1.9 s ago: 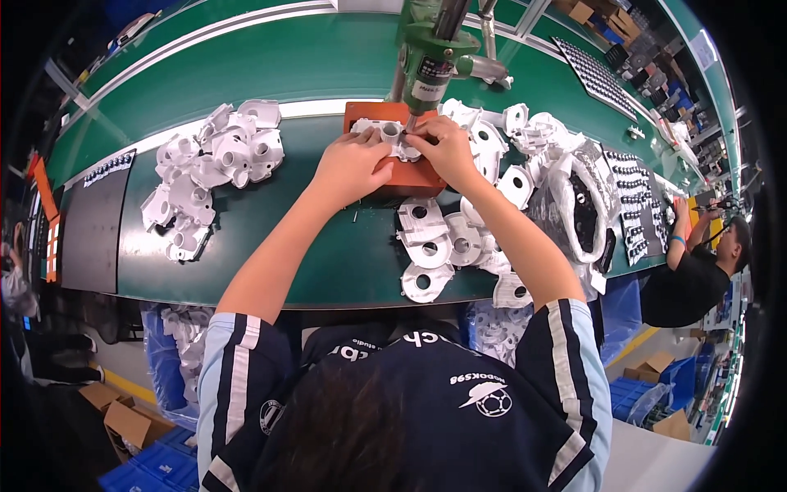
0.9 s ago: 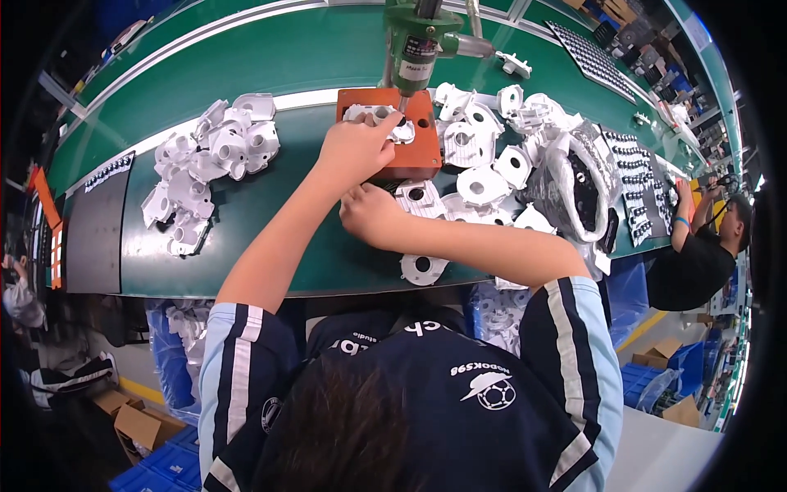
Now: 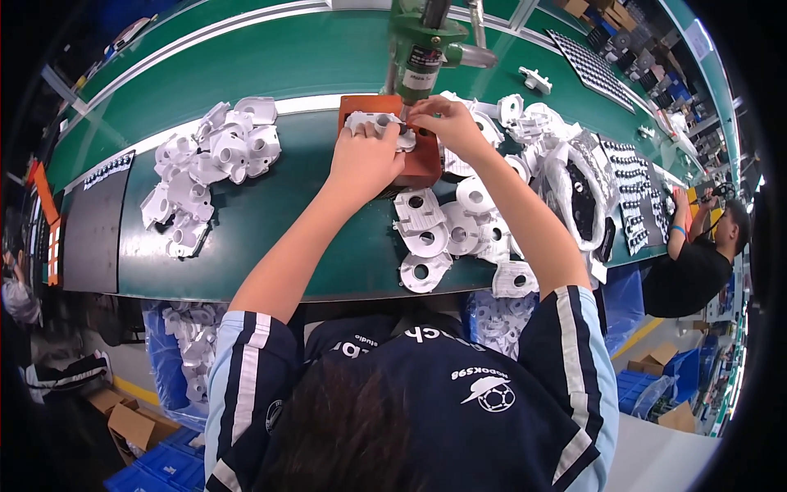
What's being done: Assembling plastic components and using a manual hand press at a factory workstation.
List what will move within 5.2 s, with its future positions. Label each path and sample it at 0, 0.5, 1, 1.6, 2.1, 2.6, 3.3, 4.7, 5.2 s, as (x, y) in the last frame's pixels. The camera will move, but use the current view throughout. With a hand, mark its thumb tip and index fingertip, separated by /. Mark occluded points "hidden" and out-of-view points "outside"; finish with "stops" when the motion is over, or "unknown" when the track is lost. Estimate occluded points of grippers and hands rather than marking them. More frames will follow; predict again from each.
white plastic housing assembly: (380, 128) (377, 130) (378, 129) (380, 129) (379, 127) (377, 130) (374, 133) (346, 66) (346, 66)
metal press lever with red knob: (477, 25) (477, 25) (477, 25) (477, 25) (477, 25) (477, 25) (499, 127) (479, 27) (479, 27)
white plastic cover plate: hidden hidden hidden hidden hidden hidden hidden (471, 153) (487, 125)
left hand: (396, 153)/(382, 131) (394, 162)/(375, 133) (396, 164)/(375, 134) (397, 164)/(376, 135) (397, 165)/(376, 136) (397, 169)/(375, 138) (398, 175)/(372, 139) (306, 86)/(290, 64) (230, 128)/(233, 125)
right hand: (414, 118)/(411, 114) (405, 123)/(405, 122) (406, 120)/(407, 120) (408, 120)/(407, 121) (406, 132)/(411, 120) (443, 115)/(441, 100) (492, 268)/(518, 257) (458, 118)/(478, 118) (500, 115)/(513, 114)

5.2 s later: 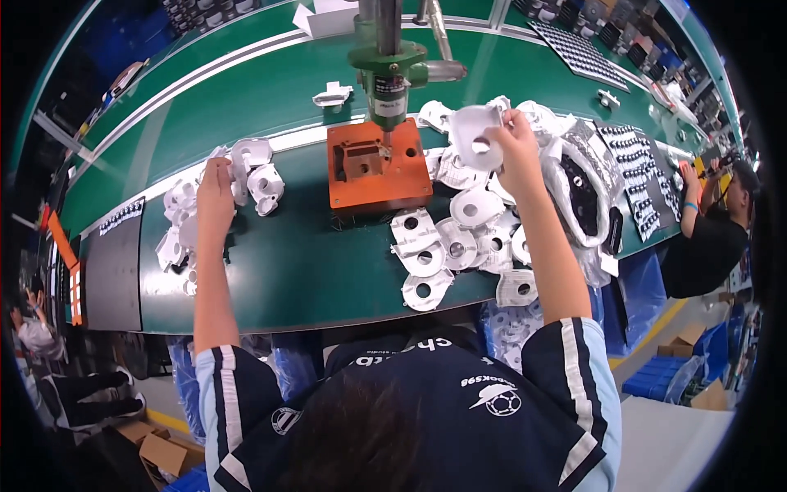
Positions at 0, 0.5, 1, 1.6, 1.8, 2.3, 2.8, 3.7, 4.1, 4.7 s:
white plastic housing with tube socket: (221, 166) (419, 235) (415, 246) (430, 251) (412, 244) (428, 249) (399, 188) (378, 151) stops
white plastic cover plate: (476, 137) (439, 229) (437, 247) (449, 245) (440, 234) (449, 250) hidden hidden hidden hidden
left hand: (230, 169)/(233, 165) (418, 240)/(425, 221) (418, 249)/(408, 235) (435, 257)/(438, 246) (410, 252)/(407, 241) (424, 260)/(426, 243) (375, 204)/(381, 189) (369, 171)/(370, 166) (368, 173)/(370, 165) (388, 189)/(373, 169)
right hand: (486, 125)/(500, 122) (438, 197)/(433, 200) (424, 209)/(414, 210) (417, 231)/(410, 217) (438, 204)/(431, 197) (439, 211)/(419, 205) (578, 197)/(580, 191) (577, 209)/(577, 201) (604, 189)/(598, 182) (440, 147)/(436, 139)

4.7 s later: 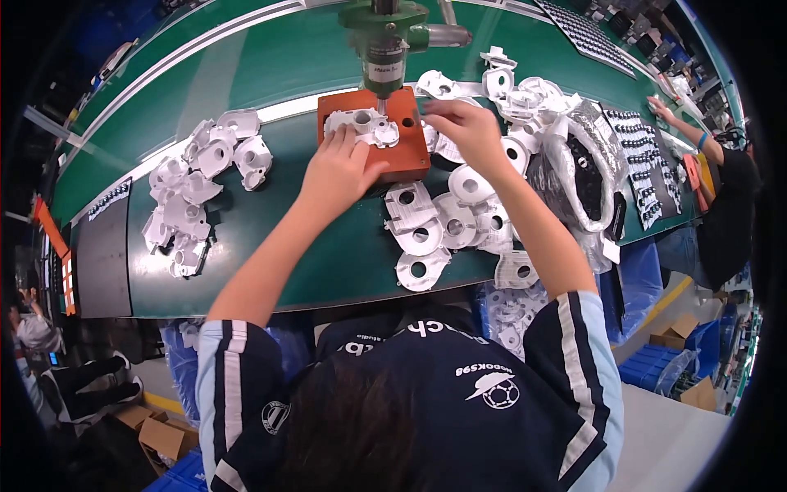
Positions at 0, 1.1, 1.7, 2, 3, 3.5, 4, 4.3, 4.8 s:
metal press lever with red knob: (448, 12) (448, 12) (448, 12) (448, 12) (448, 12) (448, 12) (491, 35) (481, 90) (440, 5)
white plastic housing with tube socket: (362, 127) (378, 128) (359, 127) (348, 126) (345, 125) (339, 129) (324, 134) (352, 128) (334, 128)
left hand: (377, 163)/(360, 141) (339, 142)/(341, 136) (340, 154)/(339, 144) (366, 160)/(357, 143) (365, 156)/(357, 140) (363, 159)/(357, 143) (337, 163)/(330, 151) (360, 150)/(345, 124) (335, 123)/(327, 97)
right hand: (433, 118)/(429, 110) (313, 222)/(318, 215) (346, 226)/(351, 222) (420, 140)/(410, 134) (390, 115)/(389, 120) (441, 23)/(437, 33) (472, 57)/(476, 65) (523, 163)/(522, 174) (523, 113)/(509, 99)

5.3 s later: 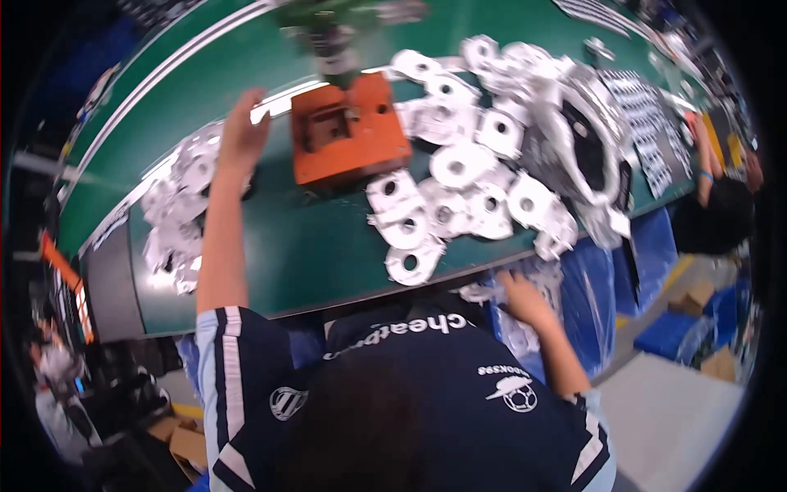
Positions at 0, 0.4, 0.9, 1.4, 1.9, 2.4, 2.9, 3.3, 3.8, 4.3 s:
white plastic housing with tube socket: (338, 52) outside stops
white plastic housing with tube socket: (227, 181) (232, 181) (249, 216) (356, 251) (367, 233) (345, 155) (325, 121) (320, 126) (310, 128) (320, 128)
white plastic cover plate: (480, 293) (465, 296) (450, 284) (407, 247) (389, 244) hidden hidden hidden hidden hidden
small black plastic insert: hidden hidden hidden hidden hidden hidden (584, 139) (503, 120) (350, 112) (355, 113)
left hand: (265, 116)/(255, 92) (263, 202)/(249, 188) (230, 214)/(232, 207) (360, 213)/(360, 195) (355, 224)/(334, 190) (322, 172)/(322, 156) (339, 139)/(336, 133) (346, 149)/(333, 137) (329, 132)/(331, 115) (328, 132)/(331, 112)
right hand: (502, 298)/(501, 280) (484, 292)/(478, 291) (511, 284)/(510, 267) (432, 223)/(415, 194) (403, 215)/(396, 194) (554, 137)/(557, 131) (582, 143)/(583, 134) (403, 92)/(399, 83) (359, 120)/(359, 113) (368, 207)/(366, 203)

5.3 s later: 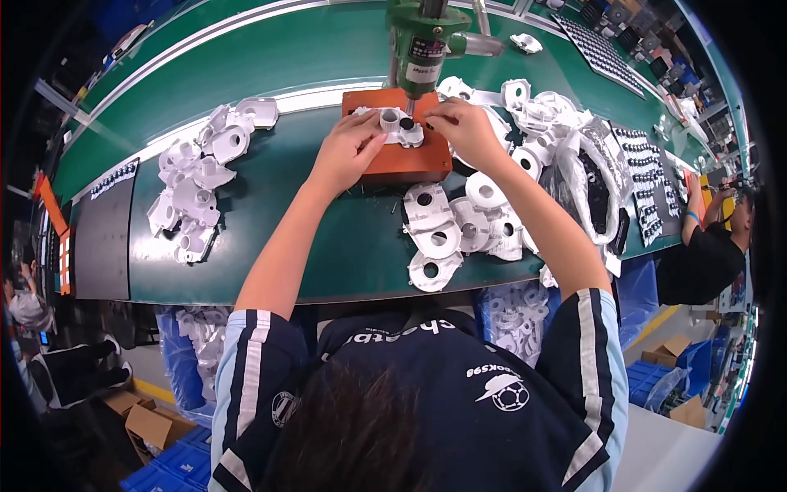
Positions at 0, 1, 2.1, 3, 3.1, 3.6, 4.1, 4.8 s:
metal press lever with red knob: (481, 17) (481, 17) (498, 110) outside stops
white plastic housing with tube socket: (391, 125) (392, 125) (381, 128) (335, 95) (333, 72) (533, 72) stops
white plastic cover plate: hidden hidden hidden (479, 149) (473, 141) (478, 133) (480, 119) (495, 159)
cluster of white plastic housings: hidden (191, 236) (191, 236) (191, 236) (191, 236) (189, 214) (195, 209) (213, 223)
left hand: (381, 136)/(382, 128) (383, 139)/(382, 135) (377, 144)/(373, 138) (342, 90)/(339, 82) (345, 76)/(337, 64) (210, 227)/(203, 199) (212, 231)/(207, 200) (258, 222)/(259, 206)
right hand: (430, 119)/(427, 112) (426, 137)/(414, 119) (535, 246)/(559, 238) (485, 151)/(493, 125) (469, 154)/(480, 122) (475, 152)/(472, 124) (484, 127)/(485, 100) (507, 179)/(505, 142)

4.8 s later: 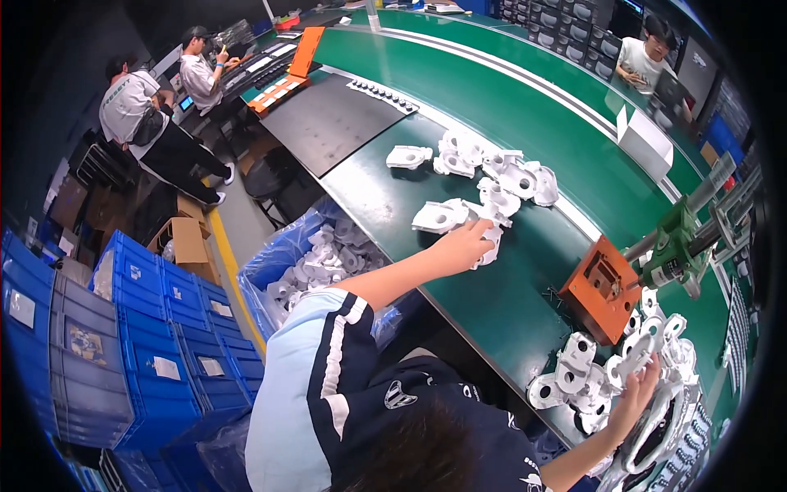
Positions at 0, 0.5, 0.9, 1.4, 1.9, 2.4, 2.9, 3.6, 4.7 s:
white plastic housing with tube socket: (487, 244) (566, 276) (572, 312) (582, 336) (588, 288) (603, 272) (604, 278) stops
white plastic cover plate: (636, 357) (587, 308) (582, 319) (587, 346) hidden hidden hidden hidden hidden
cluster of white plastic housings: (449, 218) (462, 228) stops
small black plastic insert: hidden hidden hidden hidden hidden hidden (664, 371) (618, 287) (615, 284)
left hand: (477, 252)/(488, 244) (559, 251)/(565, 257) (572, 284)/(572, 295) (580, 317)/(586, 313) (577, 295)/(577, 283) (590, 281)/(594, 275) (584, 316)/(596, 283) (585, 319)/(595, 284) (594, 288)/(594, 281)
right hand: (632, 374)/(648, 351) (565, 329)/(597, 299) (558, 337)/(590, 310) (556, 351)/(606, 317) (614, 378)/(631, 358) (650, 425)/(659, 421) (667, 365)/(667, 365) (615, 286)/(615, 281) (543, 312)/(545, 315)

